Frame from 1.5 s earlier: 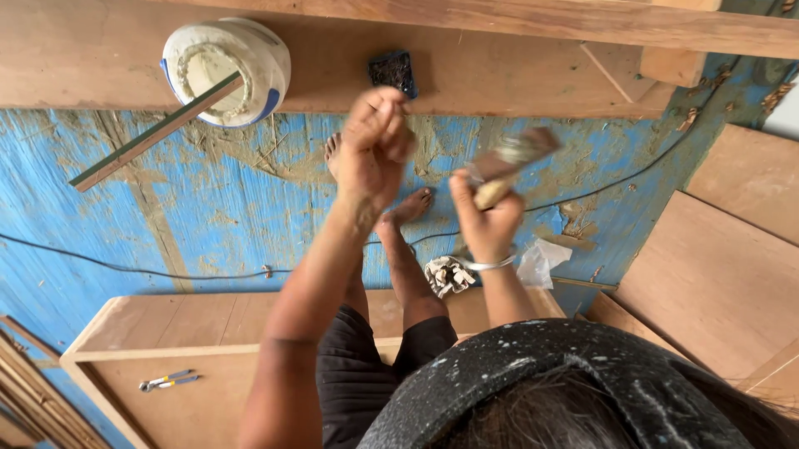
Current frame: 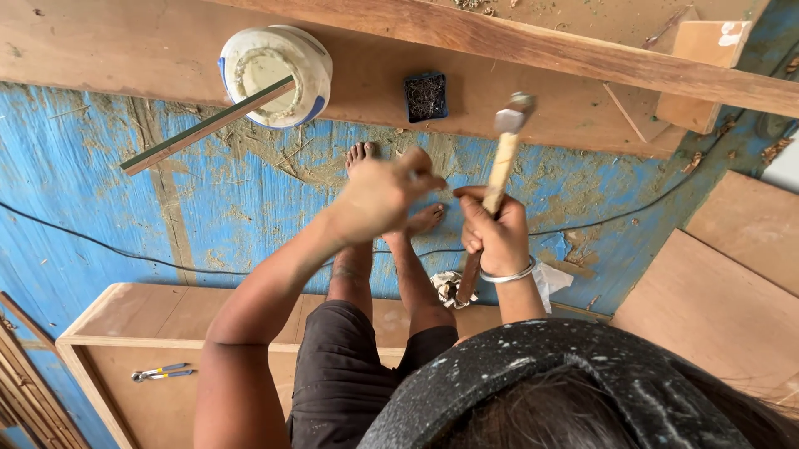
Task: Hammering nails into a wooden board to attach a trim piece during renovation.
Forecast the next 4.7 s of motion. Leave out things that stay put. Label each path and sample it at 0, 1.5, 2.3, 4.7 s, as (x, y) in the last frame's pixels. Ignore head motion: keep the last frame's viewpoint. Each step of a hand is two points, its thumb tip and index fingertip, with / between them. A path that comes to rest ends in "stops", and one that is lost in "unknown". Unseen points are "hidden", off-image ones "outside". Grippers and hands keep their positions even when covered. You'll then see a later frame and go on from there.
hammer with wooden handle: (497, 185) (484, 94) (502, 103) (548, 156)
left hand: (426, 207)/(441, 180) (420, 27)/outside (418, 27)/(417, 1) unknown
right hand: (466, 203)/(458, 200) (498, 141)/(501, 117) (495, 152)/(512, 133) (512, 152)/(527, 138)

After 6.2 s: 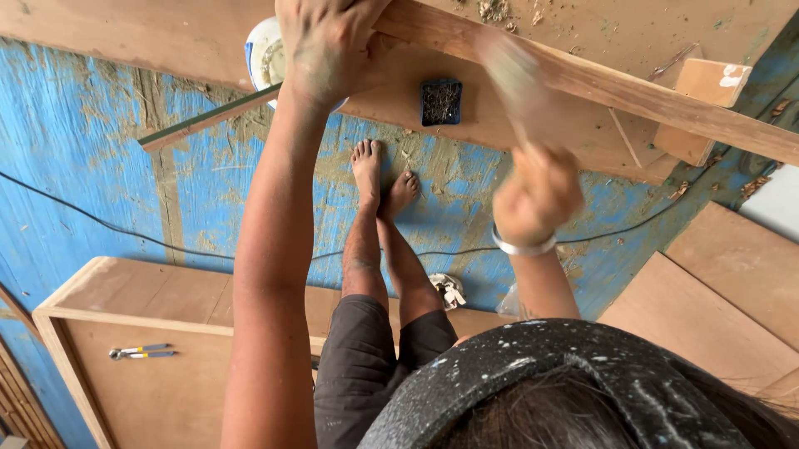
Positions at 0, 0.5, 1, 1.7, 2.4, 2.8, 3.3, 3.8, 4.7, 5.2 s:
hammer with wooden handle: (527, 115) (509, 90) (529, 98) (452, 182) (517, 185) (503, 190) (494, 117) (511, 118) (497, 108) (505, 126)
right hand: (523, 146)/(530, 138) (507, 143)/(527, 118) (519, 145)/(543, 126) (427, 191)/(429, 187) (480, 198)/(478, 199) (474, 204)/(474, 203) (499, 165)/(515, 144) (502, 166)/(526, 144) (506, 167)/(511, 139) (502, 177)/(517, 154)

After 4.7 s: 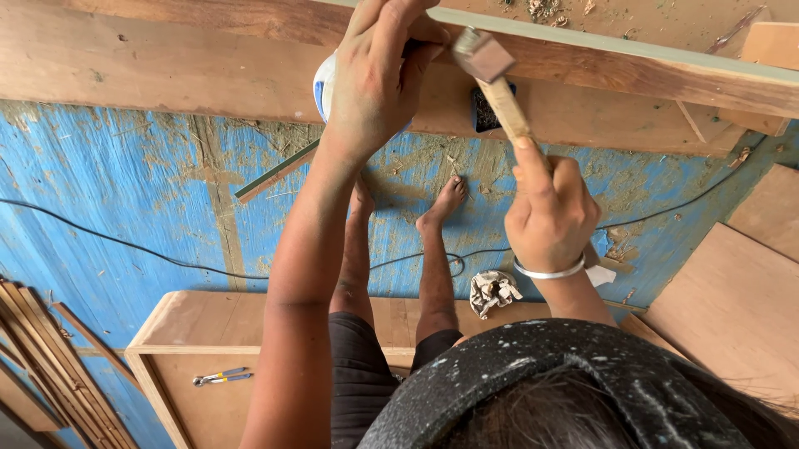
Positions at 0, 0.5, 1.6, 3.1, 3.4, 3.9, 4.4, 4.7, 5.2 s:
hammer with wooden handle: (506, 107) (517, 124) (510, 125) (471, 85) (494, 82) (584, 167) (506, 113) (521, 126) (528, 103)
left hand: (431, 42)/outside (392, 59)/outside (367, 57)/(380, 12) (380, 68)/(368, 17) (379, 63)/(375, 15) (378, 65)/(371, 21) (378, 65)/(373, 20) (388, 65)/(374, 16) (388, 70)/(376, 17)
right hand: (519, 166)/(521, 140) (517, 176)/(531, 152) (520, 181)/(526, 168) (512, 133)/(490, 114) (512, 138)/(513, 114) (552, 167)/(542, 142) (530, 159)/(535, 135) (544, 179)/(549, 155) (539, 162)/(550, 139)

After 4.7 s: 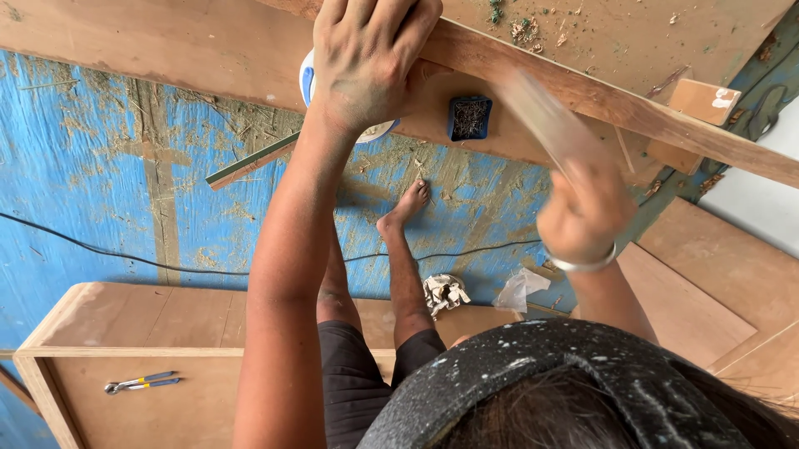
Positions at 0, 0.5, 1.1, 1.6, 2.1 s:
hammer with wooden handle: (557, 131) (540, 113) (539, 121) (532, 124) (550, 132)
left hand: (420, 58)/(423, 5) (419, 63)/(424, 7) (404, 54)/outside (407, 56)/outside (411, 63)/outside
right hand: (569, 182)/(588, 159) (545, 168)/(558, 147) (563, 177)/(567, 177) (529, 168)/(548, 148) (555, 173)/(587, 166)

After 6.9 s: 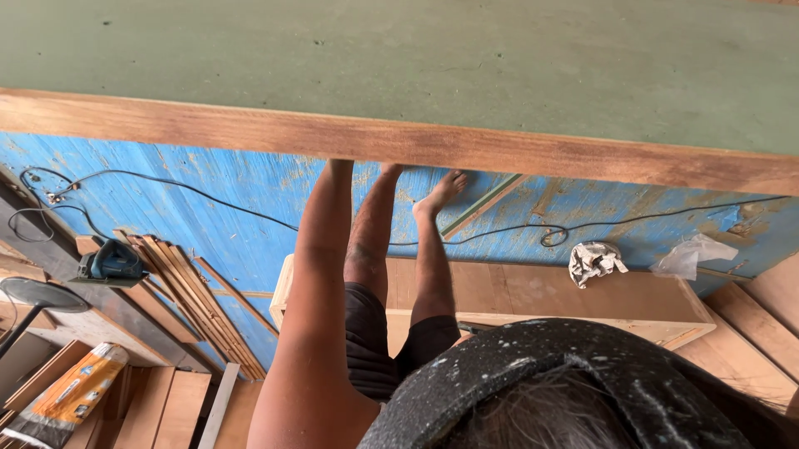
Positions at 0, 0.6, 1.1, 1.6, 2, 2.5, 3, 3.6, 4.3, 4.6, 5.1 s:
hammer with wooden handle: hidden hidden hidden (743, 128) (591, 227) (675, 167) (661, 173) (662, 139) (665, 154) (646, 149) (690, 195)
left hand: (374, 93)/(372, 87) (391, 116)/(401, 120) (532, 165)/(531, 141) (616, 50)/(625, 45) (605, 50)/(621, 50) (604, 53)/(613, 44) (593, 50)/(598, 45) (613, 75)/(635, 34) (552, 85)/(581, 38) (537, 81)/(570, 37) (537, 80)/(575, 34)

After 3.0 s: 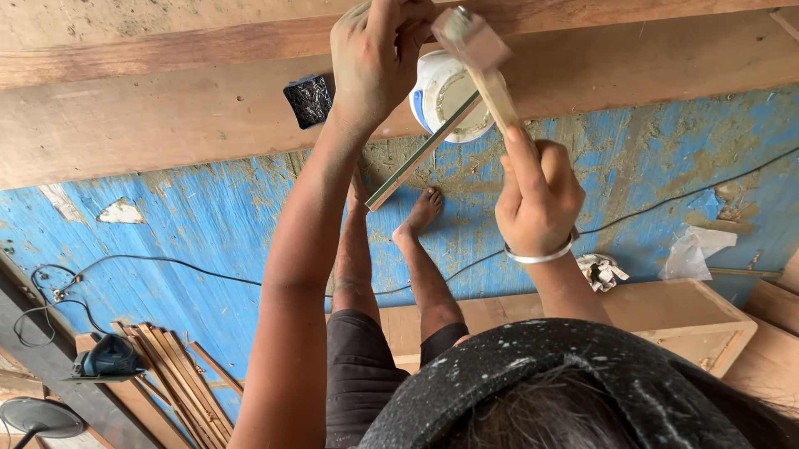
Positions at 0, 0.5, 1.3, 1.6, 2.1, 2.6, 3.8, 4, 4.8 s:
hammer with wooden handle: (497, 97) (503, 78) (510, 89) (493, 88) (534, 115) (554, 159) (514, 110) (507, 100) (457, 179)
left hand: (423, 18)/(416, 9) (445, 34)/outside (407, 56)/(402, 6) (402, 59)/(402, 12) (404, 59)/(408, 11) (431, 66)/(411, 12) (440, 70)/(425, 17) (443, 72)/(427, 17) (402, 181)/(404, 167)
right hand: (507, 151)/(510, 121) (511, 148)/(521, 113) (517, 157)/(529, 127) (513, 160)/(520, 131) (521, 164)/(540, 141) (526, 174)/(552, 157) (517, 155)/(528, 133) (512, 159)/(530, 141) (427, 199)/(430, 196)

